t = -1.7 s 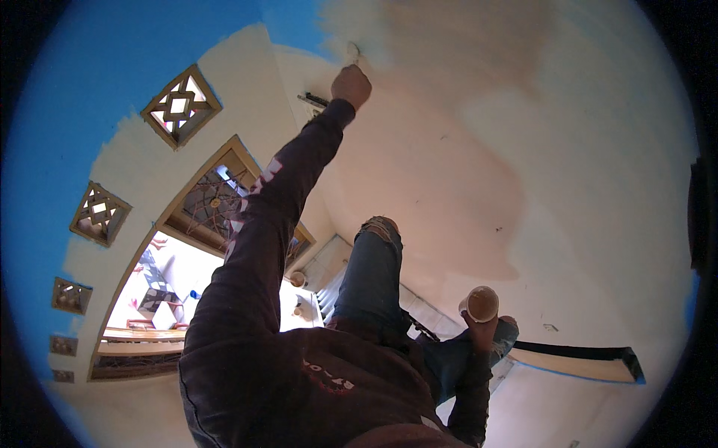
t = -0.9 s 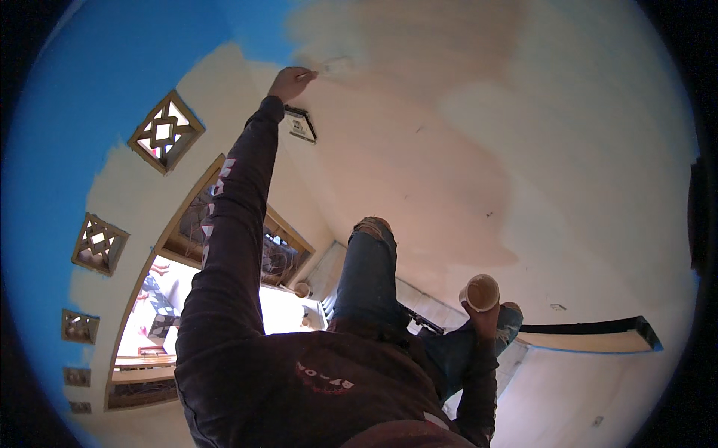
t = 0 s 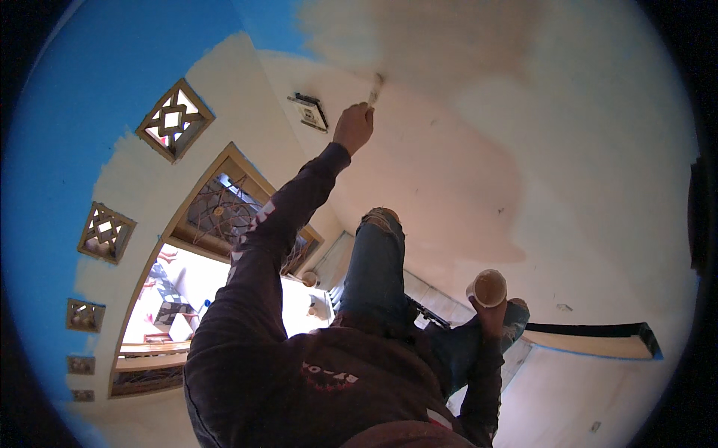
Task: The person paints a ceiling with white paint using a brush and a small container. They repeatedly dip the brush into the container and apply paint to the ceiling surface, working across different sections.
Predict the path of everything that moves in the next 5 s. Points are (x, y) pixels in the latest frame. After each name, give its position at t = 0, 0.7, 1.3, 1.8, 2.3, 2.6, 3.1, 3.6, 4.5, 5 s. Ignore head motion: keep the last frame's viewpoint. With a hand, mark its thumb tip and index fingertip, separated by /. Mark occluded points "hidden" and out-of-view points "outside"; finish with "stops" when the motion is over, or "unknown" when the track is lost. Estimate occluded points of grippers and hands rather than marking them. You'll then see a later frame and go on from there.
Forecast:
paint brush: (375, 93) (332, 73) (332, 72) (347, 84) (345, 91) (350, 88) (351, 88) (411, 179) (471, 269) (471, 269)
small plastic paint cup: (488, 289) (487, 289) (487, 286) (490, 289) (491, 289) (493, 290) (493, 289) (480, 279) (465, 277) (467, 280)
left hand: (373, 109)/(367, 112) (320, 80)/(315, 82) (336, 82)/(331, 89) (344, 98)/(343, 100) (346, 104)/(346, 109) (348, 99)/(346, 107) (345, 99)/(342, 103) (387, 194)/(389, 194) (469, 267)/(463, 257) (464, 269)/(464, 264)
right hand: (472, 296)/(493, 279) (470, 297)/(493, 279) (470, 295)/(493, 276) (471, 297)/(496, 276) (474, 298)/(499, 275) (475, 298)/(501, 275) (475, 297)/(501, 275) (462, 290)/(493, 263) (450, 290)/(477, 263) (449, 291)/(476, 264)

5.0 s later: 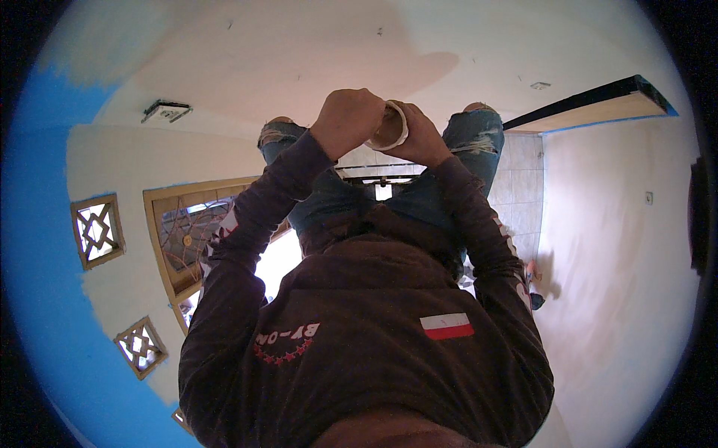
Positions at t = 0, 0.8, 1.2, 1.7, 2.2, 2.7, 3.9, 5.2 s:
paint brush: (373, 115) (367, 117) (368, 123) (363, 123) (364, 120) (369, 117) (357, 120) (348, 122)
small plastic paint cup: (388, 125) (388, 119) (389, 120) (390, 119) (392, 119) (400, 117) (391, 115) (378, 116)
left hand: (372, 119)/(369, 115) (356, 113)/(343, 113) (351, 117)/(341, 112) (344, 121)/(334, 116) (338, 118)/(335, 123) (348, 126)/(343, 127) (338, 130)/(334, 131) (328, 134)/(325, 136)
right hand: (378, 150)/(386, 104) (381, 145)/(390, 100) (381, 143)/(393, 99) (382, 143)/(393, 100) (383, 143)/(392, 101) (385, 138)/(393, 100) (377, 142)/(382, 102) (368, 144)/(369, 104)

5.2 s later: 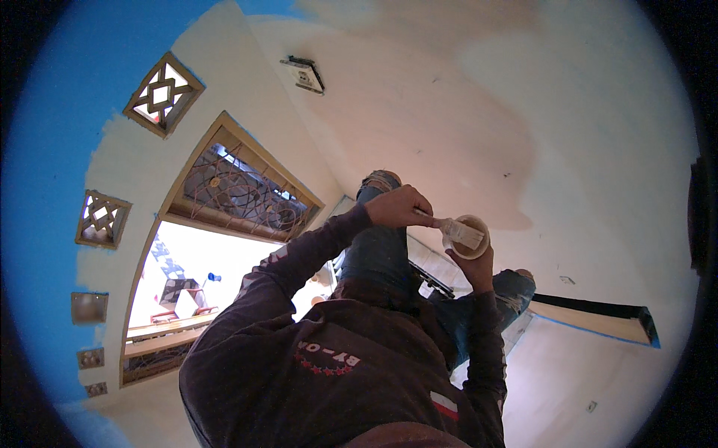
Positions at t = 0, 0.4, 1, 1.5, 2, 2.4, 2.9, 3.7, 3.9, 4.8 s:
paint brush: (453, 228) (450, 224) (447, 203) (394, 104) (369, 64) (354, 43) (338, 13) (288, 11) (323, 11) (365, 21)
small plastic paint cup: (468, 237) (467, 233) (465, 221) (431, 133) (404, 87) (400, 87) (416, 113) (454, 170) (458, 184) (479, 217)
left hand: (436, 225)/(427, 223) (434, 222)/(426, 219) (425, 202)/(419, 201) (372, 111)/(373, 121) (350, 72)/(350, 85) (338, 52)/(336, 61) (323, 22)/(316, 28) (289, 22)/(286, 28) (331, 26)/(327, 31) (349, 27)/(344, 23)
right hand: (446, 252)/(468, 224) (446, 247)/(467, 219) (443, 235)/(466, 206) (413, 151)/(432, 123) (383, 100)/(409, 79) (381, 100)/(406, 82) (397, 126)/(420, 108) (436, 185)/(456, 163) (438, 200)/(462, 175) (459, 228)/(482, 208)

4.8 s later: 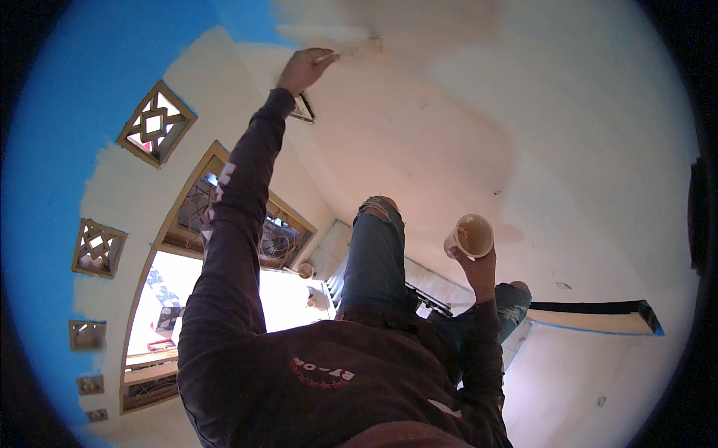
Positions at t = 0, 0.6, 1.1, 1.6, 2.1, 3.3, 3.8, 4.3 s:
paint brush: (353, 50) (255, 45) (333, 42) (412, 82) (290, 47) (395, 83) (302, 51) (281, 39)
small plastic paint cup: (471, 237) (472, 241) (471, 243) (474, 249) (477, 255) stops
left hand: (338, 57)/(333, 53) (252, 55)/(247, 60) (343, 60)/(335, 64) (395, 97)/(392, 89) (280, 53)/(278, 52) (378, 96)/(373, 88) (294, 57)/(287, 56) (284, 51)/(281, 55)

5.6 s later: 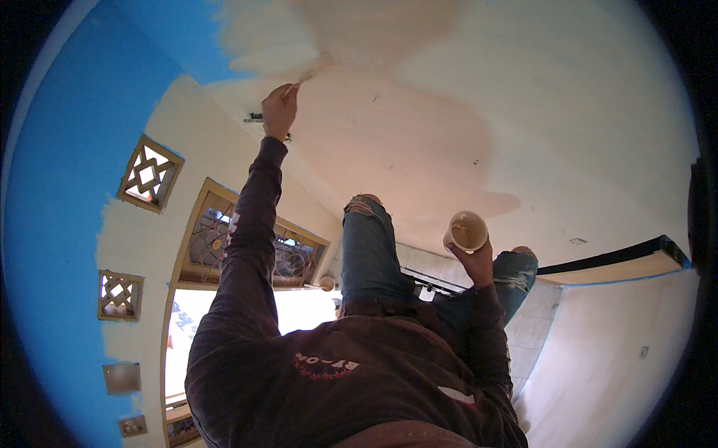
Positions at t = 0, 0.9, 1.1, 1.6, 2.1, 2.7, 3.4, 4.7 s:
paint brush: (311, 73) (280, 65) (318, 66) (232, 91) (253, 72) (362, 97) (236, 91) (435, 94)
left hand: (297, 85)/(292, 84) (290, 78)/(284, 77) (329, 91)/(319, 83) (241, 99)/(237, 100) (260, 81)/(257, 81) (346, 108)/(341, 103) (238, 100)/(237, 101) (425, 110)/(417, 106)

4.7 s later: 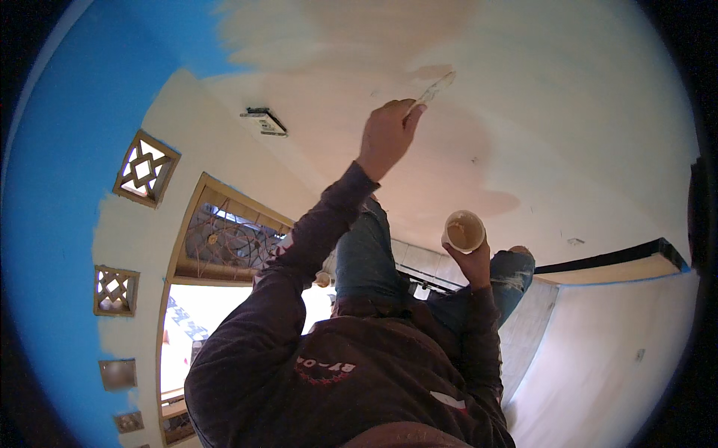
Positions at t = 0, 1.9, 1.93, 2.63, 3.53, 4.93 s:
paint brush: (432, 91) (407, 88) (413, 91) (322, 75) (356, 87) (396, 91)
left hand: (421, 107)/(413, 102) (411, 113)/(402, 105) (415, 116)/(406, 108) (310, 88)/(307, 89) (341, 101)/(336, 98) (385, 103)/(382, 98)

